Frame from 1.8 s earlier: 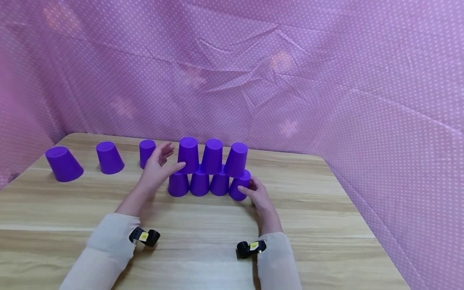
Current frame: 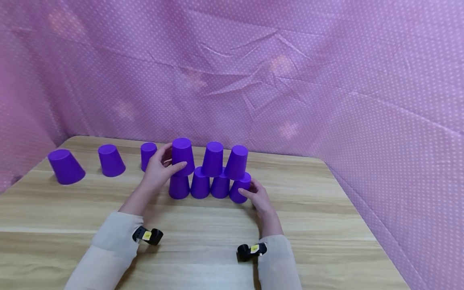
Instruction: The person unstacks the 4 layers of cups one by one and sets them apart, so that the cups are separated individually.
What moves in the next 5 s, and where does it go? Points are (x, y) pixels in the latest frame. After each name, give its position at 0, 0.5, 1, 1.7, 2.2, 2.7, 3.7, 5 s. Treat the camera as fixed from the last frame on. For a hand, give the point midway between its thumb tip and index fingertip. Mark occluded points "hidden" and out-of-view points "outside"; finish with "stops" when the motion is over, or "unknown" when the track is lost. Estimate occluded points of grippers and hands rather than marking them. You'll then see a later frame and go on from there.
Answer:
purple plastic cup: (183, 157) (164, 160) (140, 168) (99, 176) (52, 181) (20, 190) (12, 192) (11, 193)
left hand: (176, 152) (157, 156) (133, 164) (89, 173) (43, 179) (13, 188) (6, 192) (6, 192)

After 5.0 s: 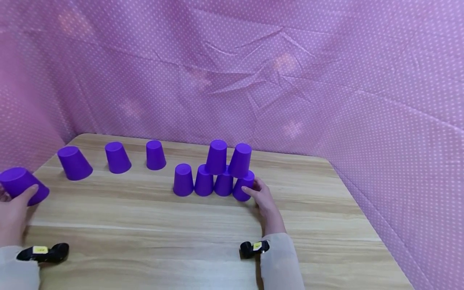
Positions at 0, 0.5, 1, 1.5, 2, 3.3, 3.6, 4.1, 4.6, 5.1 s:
purple plastic cup: (217, 157) (217, 157) (217, 157) (217, 157) (217, 157) (217, 157) (217, 157) (216, 157) (213, 156) (195, 162)

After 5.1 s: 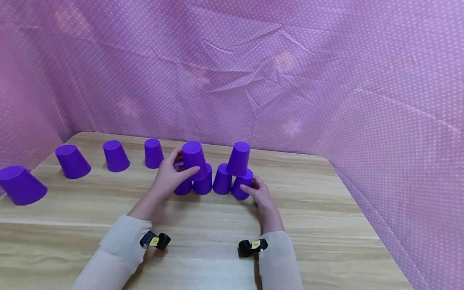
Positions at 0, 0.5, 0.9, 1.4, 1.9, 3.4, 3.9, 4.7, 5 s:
purple plastic cup: (194, 160) (170, 166) (142, 167) (110, 172) (80, 180) (65, 185) stops
left hand: (190, 157) (165, 162) (136, 163) (103, 169) (73, 175) (57, 181) (56, 182) (55, 172) (55, 162)

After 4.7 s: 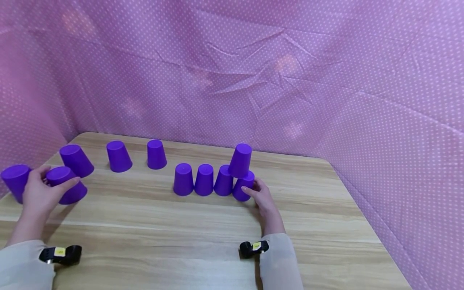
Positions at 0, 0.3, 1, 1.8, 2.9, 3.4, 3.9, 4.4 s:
left hand: (58, 172) (59, 161) (77, 143) (131, 151) (184, 155) (206, 156) (226, 156) (238, 156)

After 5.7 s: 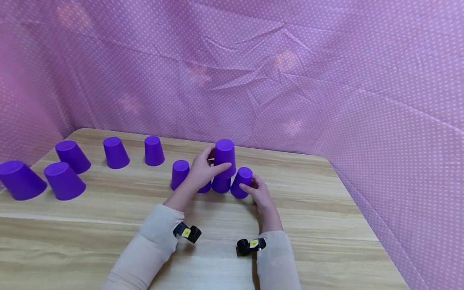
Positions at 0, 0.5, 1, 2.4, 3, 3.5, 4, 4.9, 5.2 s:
purple plastic cup: (225, 158) (202, 162) (171, 159) (118, 164) (117, 169) (115, 170) stops
left hand: (223, 154) (200, 157) (166, 153) (112, 158) (113, 162) (110, 164) (108, 164) (106, 151) (105, 144)

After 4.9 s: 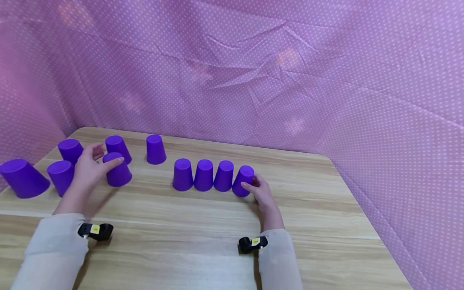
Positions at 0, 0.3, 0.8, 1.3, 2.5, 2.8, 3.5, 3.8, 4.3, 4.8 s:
purple plastic cup: (183, 174) (183, 174) (183, 174) (183, 174) (182, 173) (180, 173) (163, 168) (150, 170) (123, 176) (88, 185)
left hand: (108, 149) (107, 142) (125, 139) (161, 153) (181, 167) (179, 166) (160, 160) (148, 161) (116, 166) (80, 175)

